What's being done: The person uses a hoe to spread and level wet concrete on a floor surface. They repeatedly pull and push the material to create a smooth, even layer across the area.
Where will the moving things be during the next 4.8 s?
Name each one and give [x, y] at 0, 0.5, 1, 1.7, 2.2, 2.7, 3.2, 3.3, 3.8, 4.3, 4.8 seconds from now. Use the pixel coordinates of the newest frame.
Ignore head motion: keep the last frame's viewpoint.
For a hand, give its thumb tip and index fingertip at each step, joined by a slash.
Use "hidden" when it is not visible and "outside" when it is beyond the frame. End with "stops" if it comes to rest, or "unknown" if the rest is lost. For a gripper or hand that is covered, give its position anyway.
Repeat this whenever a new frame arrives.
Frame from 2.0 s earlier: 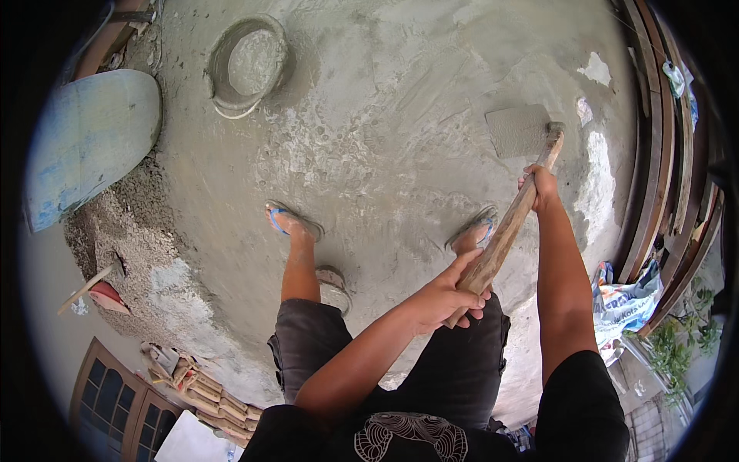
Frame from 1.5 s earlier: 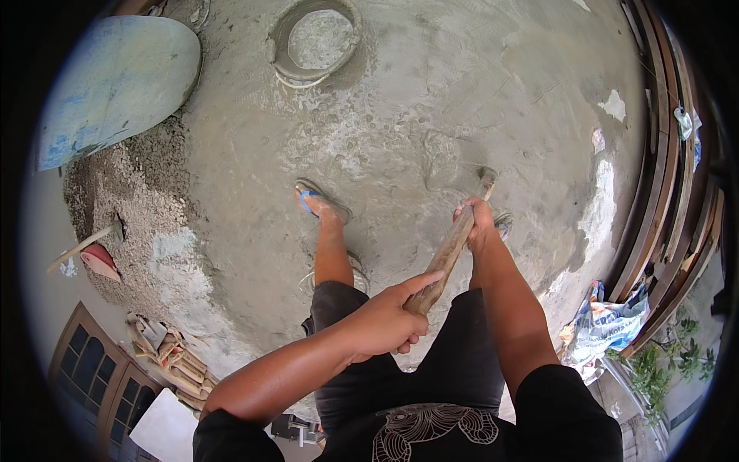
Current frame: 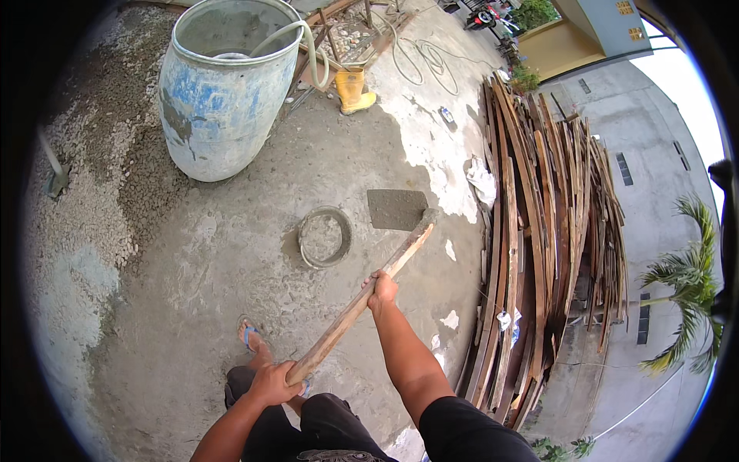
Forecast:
wooden-handled hoe: [379, 283] [450, 386] [440, 429] outside outside outside outside outside [386, 460] outside outside
left hand: [304, 387]/[295, 366] [167, 429]/[156, 424] [310, 349]/[308, 333] [300, 371]/[293, 365] [269, 385]/[259, 373] [289, 365]/[285, 356] [313, 381]/[309, 370] [306, 376]/[301, 366] [306, 374]/[299, 363] [294, 372]/[291, 365] [294, 367]/[295, 359]
right hand: [374, 273]/[376, 274] [439, 396]/[439, 394] [418, 460]/[417, 459] outside outside outside outside outside outside outside outside

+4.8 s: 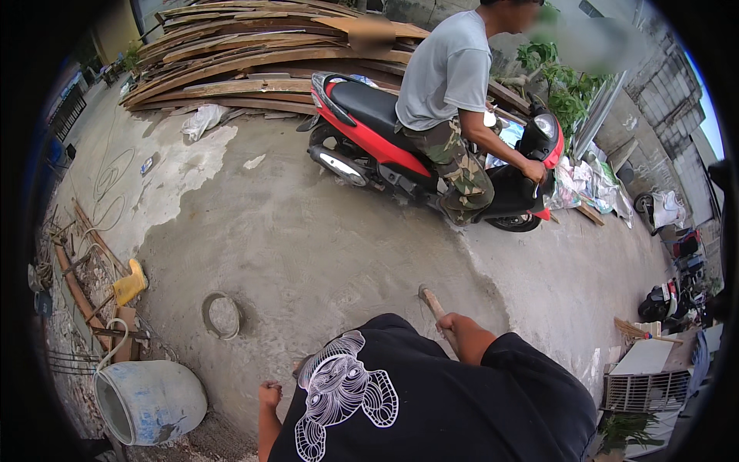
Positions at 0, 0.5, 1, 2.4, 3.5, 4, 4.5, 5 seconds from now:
wooden-handled hoe: [439, 312] [445, 320] [430, 304] [365, 292] [252, 353] [196, 373] [228, 330] [241, 351]
left hand: [278, 385]/[276, 380] [285, 397]/[283, 392] [358, 353]/[350, 347] [349, 337]/[354, 330] [236, 360]/[241, 357] [199, 443]/[194, 413] [277, 403]/[272, 400] [315, 371]/[312, 377]
right hand: [435, 331]/[438, 333] [440, 333]/[444, 334] [423, 300]/[425, 303] [362, 291]/[367, 292] [262, 349]/[264, 353] [204, 364]/[208, 362] [225, 328]/[228, 326] [245, 357]/[247, 356]

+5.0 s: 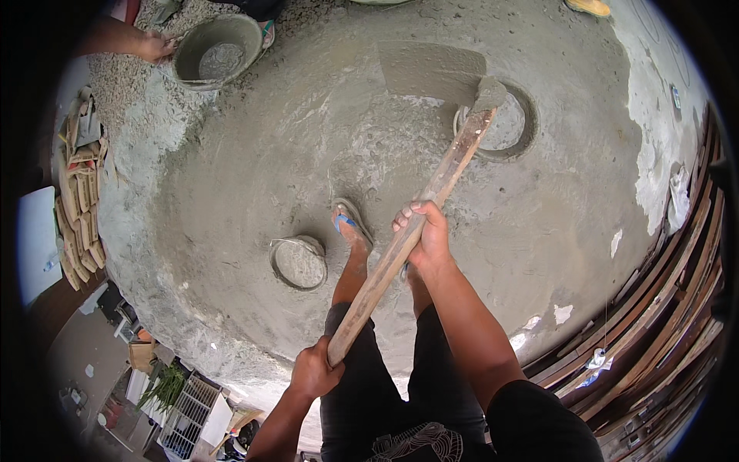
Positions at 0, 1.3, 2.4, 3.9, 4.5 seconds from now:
wooden-handled hoe: [432, 196] [398, 278] [404, 237] [466, 353] [514, 220]
left hand: [341, 362]/[332, 341] [386, 393]/[378, 389] [439, 351]/[441, 329] outside [450, 334]/[448, 319]
right hand: [416, 206]/[416, 203] [387, 293]/[391, 291] [404, 204]/[406, 199] [471, 251]/[475, 242] [495, 229]/[508, 212]

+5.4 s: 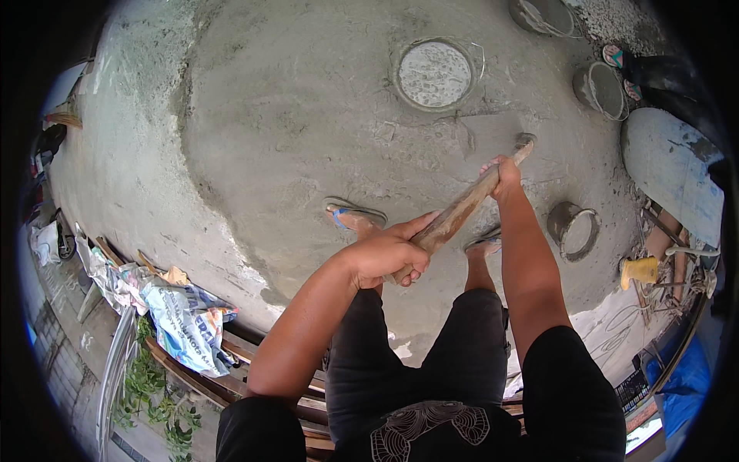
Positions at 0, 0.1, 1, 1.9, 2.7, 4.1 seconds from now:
wooden-handled hoe: [485, 185] [456, 181] [450, 309] [562, 285] [476, 288] [508, 201]
left hand: [421, 267]/[436, 219] [374, 261]/[395, 213] outside/[509, 443] [462, 288]/[465, 273] [415, 272]/[423, 269] [409, 201]/[416, 197]
right hand: [496, 157]/[495, 159] [471, 158]/[470, 159] [405, 235]/[397, 230] [559, 278]/[560, 276] [477, 278]/[473, 278] [505, 193]/[503, 193]

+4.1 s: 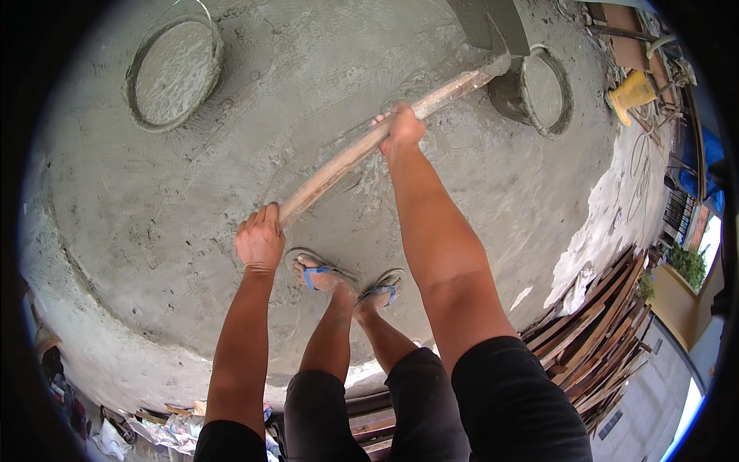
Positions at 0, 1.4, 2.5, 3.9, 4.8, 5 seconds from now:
wooden-handled hoe: [404, 118] [533, 249] [690, 293] [561, 269] [292, 307] [240, 356]
left hand: [273, 227]/[273, 218] [512, 414]/[522, 368] unknown
right hand: [393, 111]/[394, 113] [525, 203]/[524, 206] [550, 204]/[536, 207] [514, 195]/[511, 194] [322, 195]/[326, 197] [251, 256]/[256, 258]

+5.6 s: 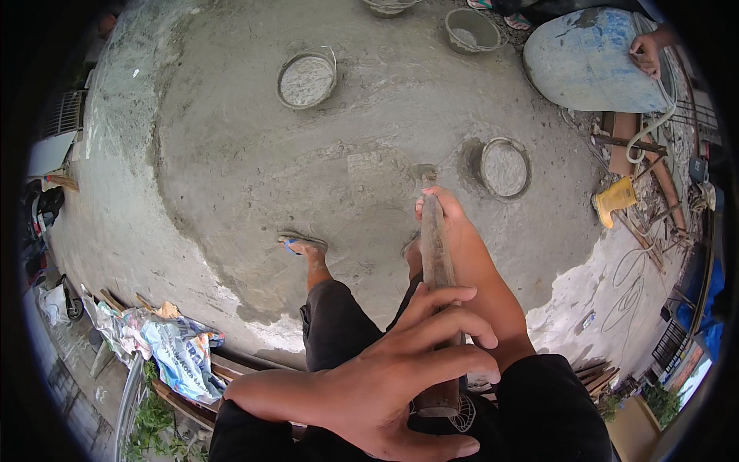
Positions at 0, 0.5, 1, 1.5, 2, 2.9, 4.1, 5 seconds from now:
wooden-handled hoe: [433, 225] [479, 194] [448, 209] [365, 167] [252, 205] [357, 256] [425, 134] [374, 104]
left hand: [466, 427]/[487, 377] [377, 236]/[373, 218] [336, 321]/[341, 291] [301, 211]/[288, 200] [197, 249]/[185, 243] outside/[337, 400] [373, 194]/[369, 183] [364, 168]/[359, 162]
right hand: [424, 190]/[422, 193] [484, 185]/[489, 188] [463, 189]/[463, 190] [407, 143]/[409, 146] [296, 171]/[299, 174] [375, 200]/[377, 202] [428, 123]/[434, 125] [369, 96]/[380, 97]

